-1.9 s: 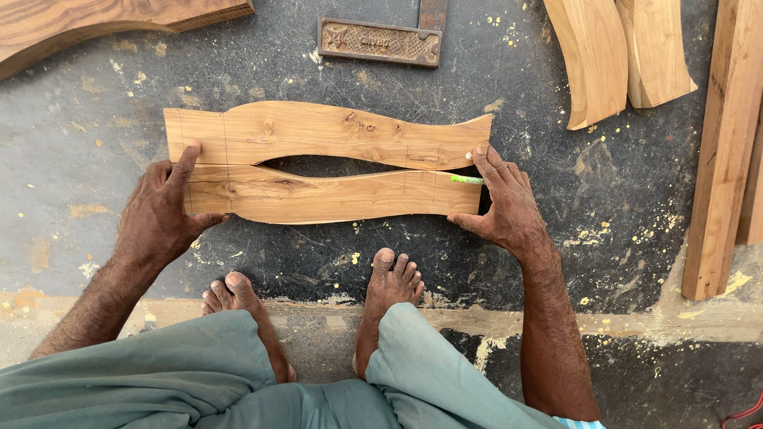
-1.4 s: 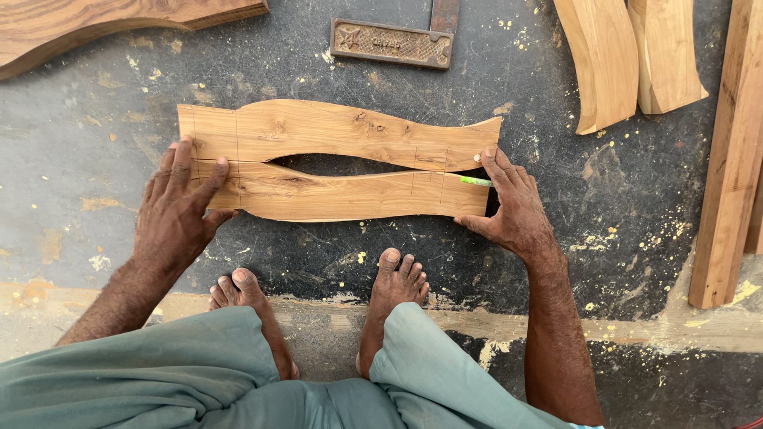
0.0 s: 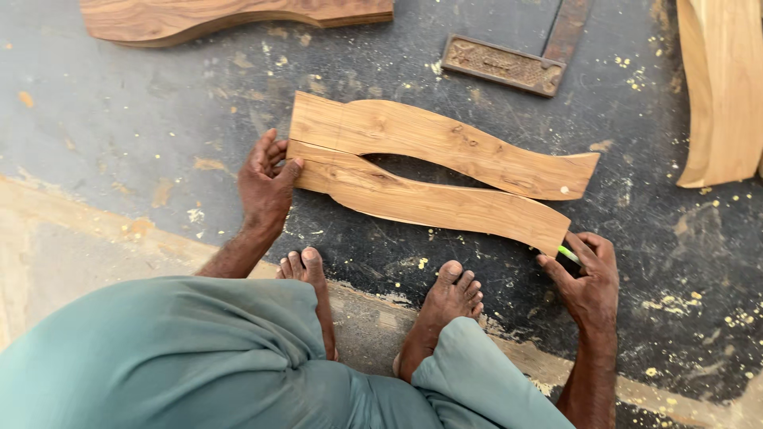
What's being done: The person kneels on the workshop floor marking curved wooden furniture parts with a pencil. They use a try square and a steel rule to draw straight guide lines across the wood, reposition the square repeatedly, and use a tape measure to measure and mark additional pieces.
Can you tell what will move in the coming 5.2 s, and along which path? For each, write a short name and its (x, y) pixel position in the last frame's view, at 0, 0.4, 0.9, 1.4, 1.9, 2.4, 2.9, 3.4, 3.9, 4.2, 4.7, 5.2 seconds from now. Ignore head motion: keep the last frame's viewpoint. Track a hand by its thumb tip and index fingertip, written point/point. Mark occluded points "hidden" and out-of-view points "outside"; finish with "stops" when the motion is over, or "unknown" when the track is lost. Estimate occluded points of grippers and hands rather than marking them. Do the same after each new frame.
green pen: (569, 254) (567, 253) (527, 200) (520, 190) (599, 221) (587, 241) (595, 244) (628, 287) (433, 290) (431, 289) (381, 154) (378, 104)
left hand: (299, 161)/(270, 131) (299, 161)/(271, 128) (284, 196)/(305, 89) (280, 189)/(307, 88) (278, 198)/(308, 102) (283, 198)/(307, 110) (283, 198)/(306, 112) (283, 196)/(307, 111) (289, 189)/(320, 141) (285, 192)/(311, 151) (277, 195)/(300, 152) (273, 197)/(293, 95)
right hand: (538, 261)/(562, 234) (538, 261)/(561, 235) (513, 250)/(540, 164) (509, 245)/(532, 160) (582, 216)/(596, 204) (563, 240)/(561, 234) (570, 241)/(566, 238) (648, 284)/(605, 266) (424, 264)/(415, 251) (414, 282)/(410, 269) (346, 225)/(370, 145) (354, 161)/(362, 94)

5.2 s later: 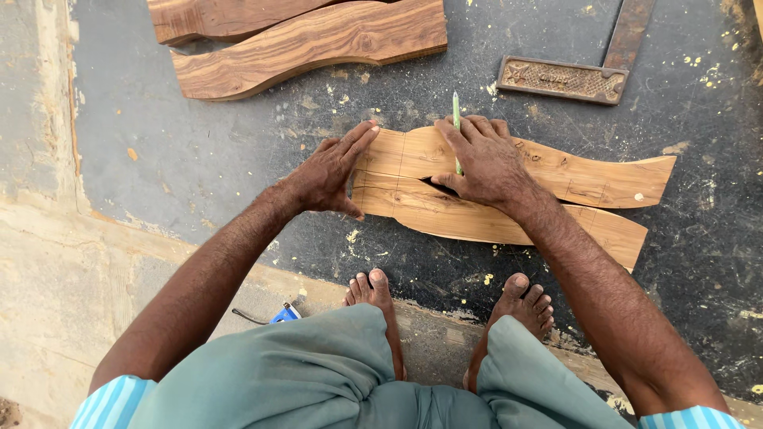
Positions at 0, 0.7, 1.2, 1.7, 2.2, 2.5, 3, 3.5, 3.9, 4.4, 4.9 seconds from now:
green pen: (457, 131) (404, 173) (439, 202) (615, 300) (626, 269) (616, 259) stops
left hand: (359, 225)/(376, 131) (361, 223)/(378, 157) (375, 224)/(379, 166) (381, 221)/(393, 160) stops
right hand: (435, 187)/(440, 124) (398, 207)/(401, 176) (418, 254)/(435, 185) (607, 280)/(603, 263) (615, 242)/(625, 232) (605, 232)/(614, 225) stops

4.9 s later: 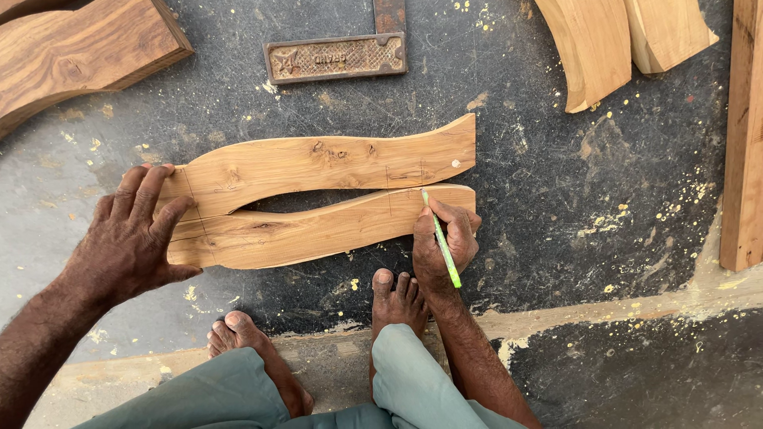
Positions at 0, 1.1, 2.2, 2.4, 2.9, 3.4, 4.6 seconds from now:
green pen: (442, 240) (437, 239) (438, 239) (436, 240) (436, 239) (469, 244) (503, 177)
metal try square: (337, 57) (337, 57) (337, 57) (337, 57) (337, 57) (337, 57) (362, 75)
left hand: (196, 273)/(184, 203) (195, 275)/(184, 203) (195, 274)/(183, 205) (195, 274)/(184, 203) (194, 274)/(184, 203) (194, 275)/(183, 204) (342, 116)/(317, 70)
right hand: (425, 211)/(431, 203) (422, 210)/(428, 202) (422, 211)/(427, 203) (421, 212)/(427, 204) (422, 212)/(427, 204) (456, 214)/(457, 207) (465, 157)/(486, 129)

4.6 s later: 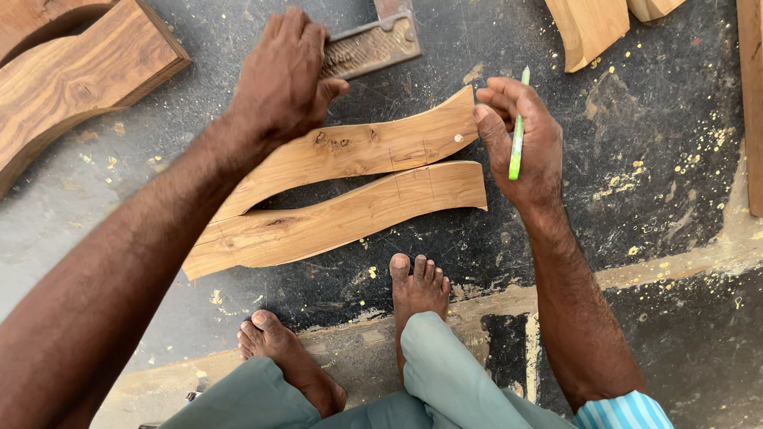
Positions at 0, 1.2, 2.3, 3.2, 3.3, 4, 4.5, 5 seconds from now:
green pen: (519, 125) (507, 147) (512, 146) (514, 148) (514, 147) (469, 224) (444, 205) (466, 205)
metal try square: (364, 49) (415, 162) (413, 163) (412, 163) (414, 161) (410, 159) stops
left hand: (350, 89)/(320, 47) (382, 192)/(385, 144) (384, 193)/(387, 147) (384, 192)/(386, 146) (384, 191)/(386, 146) (382, 191)/(383, 144) stops
right hand: (478, 108)/(496, 79) (468, 146)/(487, 108) (469, 148)/(490, 106) (471, 148)/(493, 108) (471, 148)/(492, 108) (448, 213)/(451, 202) (420, 200)/(422, 186) (445, 195)/(447, 183)

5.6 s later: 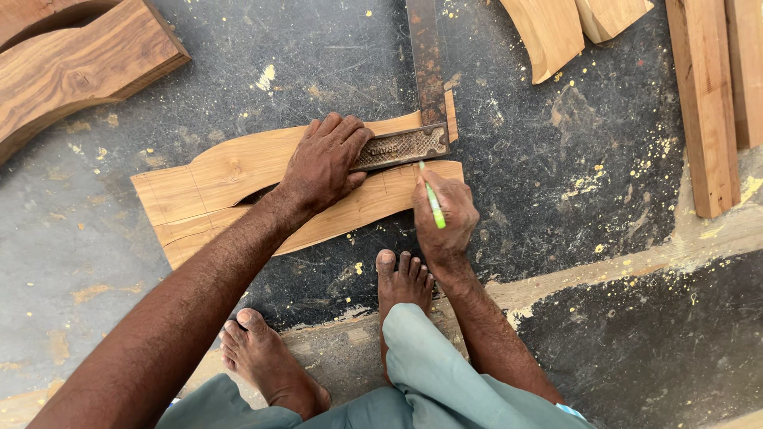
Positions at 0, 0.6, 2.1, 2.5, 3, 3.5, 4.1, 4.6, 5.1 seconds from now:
green pen: (432, 195) (427, 197) (534, 332) (471, 256) (473, 231) (471, 225) (471, 223) (484, 217) (449, 129)
metal try square: (393, 148) (394, 148) (434, 270) (407, 189) (409, 169) (410, 163) (408, 162) (405, 151) (403, 157)
left hand: (365, 179)/(367, 133) (366, 179)/(368, 135) (410, 309)/(425, 300) (374, 220)/(367, 174) (382, 193)/(370, 154) (380, 184)/(371, 146) (378, 186)/(382, 150) stops
right hand: (421, 183)/(427, 172) (411, 185)/(416, 174) (498, 321)/(512, 310) (444, 252)/(469, 237) (445, 226)/(469, 212) (444, 222)/(468, 208) (443, 220)/(464, 207) (464, 212)/(479, 198) (430, 135)/(429, 138)

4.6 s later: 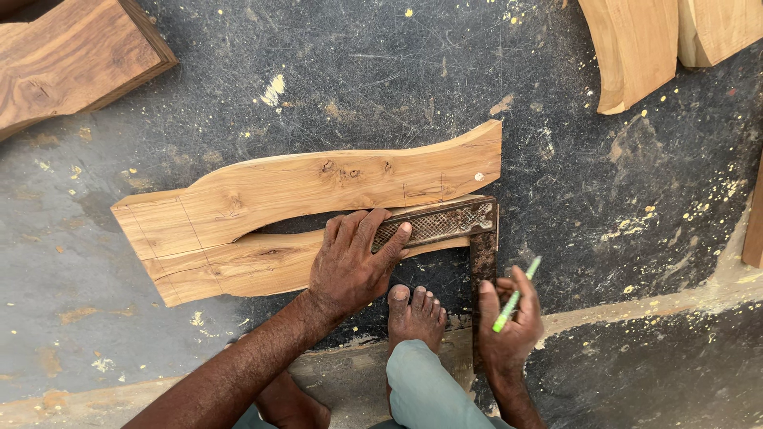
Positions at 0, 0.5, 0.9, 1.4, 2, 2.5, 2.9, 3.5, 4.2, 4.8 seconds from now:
green pen: (516, 294) (495, 213) (478, 201) (464, 204) (492, 203) (483, 199) (496, 211) (525, 318) (626, 352) (392, 328)
metal try square: (438, 224) (434, 235) (432, 233) (431, 234) (434, 232) (434, 234) (435, 234) (469, 291) (597, 297) (620, 330)
left hand: (402, 256)/(411, 224) (403, 257)/(410, 227) (402, 257)/(408, 227) (403, 260)/(409, 229) (401, 259)/(408, 229) (400, 261)/(406, 230) (400, 261)/(406, 231) (440, 319)/(446, 285) (185, 370)/(190, 320) (183, 359)/(172, 308)
right hand: (493, 285)/(512, 268) (471, 221)/(468, 215) (449, 207)/(450, 203) (444, 210)/(448, 207) (462, 207)/(467, 203) (455, 208)/(458, 204) (477, 213)/(478, 208) (494, 315)/(517, 300) (598, 335)/(628, 336) (390, 360)/(383, 349)

